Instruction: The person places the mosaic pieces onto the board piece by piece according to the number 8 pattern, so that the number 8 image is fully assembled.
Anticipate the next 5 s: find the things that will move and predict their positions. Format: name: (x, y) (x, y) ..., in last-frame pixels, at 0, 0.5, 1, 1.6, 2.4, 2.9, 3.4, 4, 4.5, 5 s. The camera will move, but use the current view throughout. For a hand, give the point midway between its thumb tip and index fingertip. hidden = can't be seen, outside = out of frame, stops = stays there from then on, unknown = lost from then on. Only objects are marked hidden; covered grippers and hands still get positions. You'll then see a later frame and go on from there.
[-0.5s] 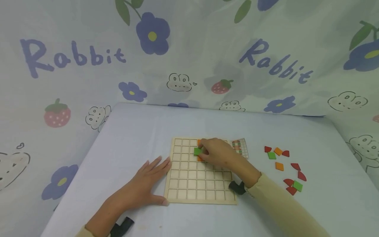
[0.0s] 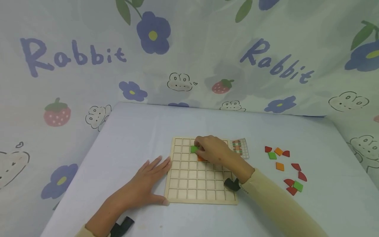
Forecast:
red quarter-circle tile: (288, 182) (288, 182) (288, 182) (288, 182) (288, 182) (289, 181) (290, 176) (283, 174) (244, 156) (204, 141)
right hand: (189, 150) (190, 150) (209, 157) (251, 168) (284, 183) (284, 184) (284, 180) (278, 176) (240, 158) (197, 140)

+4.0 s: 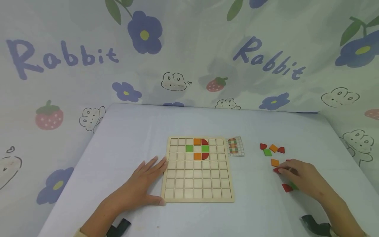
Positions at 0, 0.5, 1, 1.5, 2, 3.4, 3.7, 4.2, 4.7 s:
red quarter-circle tile: (278, 170) (239, 154) (200, 140) (190, 141) stops
red quarter-circle tile: (263, 146) (263, 146) (263, 146) (263, 146) (263, 146) (263, 146) (263, 146) (263, 145) (255, 148)
right hand: (273, 173) (235, 155) (192, 140) (183, 139) (183, 141) (260, 153) (262, 152) (258, 148) (253, 152)

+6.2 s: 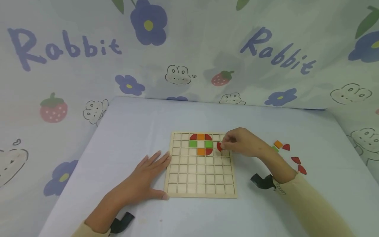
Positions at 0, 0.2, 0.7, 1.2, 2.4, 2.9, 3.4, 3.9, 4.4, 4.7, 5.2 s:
red quarter-circle tile: (220, 146) (206, 149) (193, 151) stops
right hand: (218, 148) (204, 148) (190, 149) (186, 152) (254, 167) (285, 179) (290, 180) (280, 166) (279, 165) (279, 166) (272, 165)

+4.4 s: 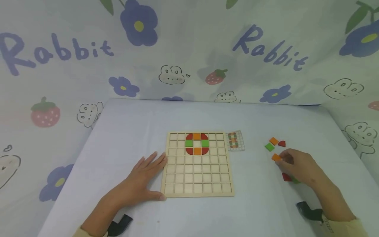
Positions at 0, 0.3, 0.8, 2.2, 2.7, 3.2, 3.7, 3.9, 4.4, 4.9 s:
orange square tile: (277, 158) (276, 158) (269, 158) (199, 159) stops
red quarter-circle tile: (286, 177) (286, 177) (286, 177) (286, 177) (286, 177) (286, 177) (286, 177) (286, 177) (287, 175) (277, 177)
right hand: (274, 162) (274, 163) (267, 163) (195, 161) (194, 163) (221, 169) (273, 174) (279, 176) (281, 179) (273, 177)

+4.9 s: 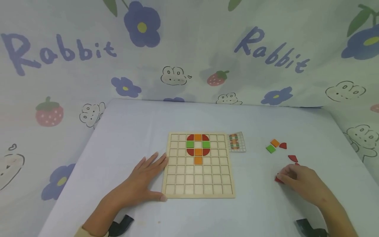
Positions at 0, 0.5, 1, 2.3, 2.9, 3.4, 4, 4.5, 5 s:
red quarter-circle tile: (278, 179) (246, 166) (214, 159) (206, 161) stops
green square tile: (271, 149) (271, 149) (271, 149) (271, 149) (271, 149) (271, 149) (269, 149) (267, 150) (233, 161)
right hand: (274, 178) (240, 166) (209, 158) (207, 156) (258, 139) (270, 143) (267, 151) (266, 151) (230, 161)

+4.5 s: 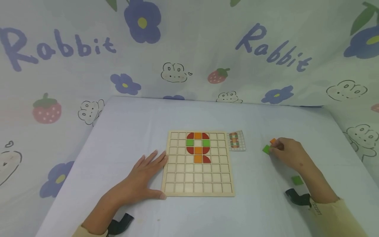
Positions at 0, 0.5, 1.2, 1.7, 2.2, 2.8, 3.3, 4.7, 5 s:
green square tile: (267, 149) (233, 160) (207, 168) stops
red quarter-circle tile: (299, 166) (299, 166) (299, 166) (299, 166) (299, 166) (299, 166) (303, 164) (253, 169) (229, 173)
right hand: (266, 150) (231, 160) (202, 167) (203, 168) (221, 165) (290, 166) (298, 168) (252, 170) (228, 174)

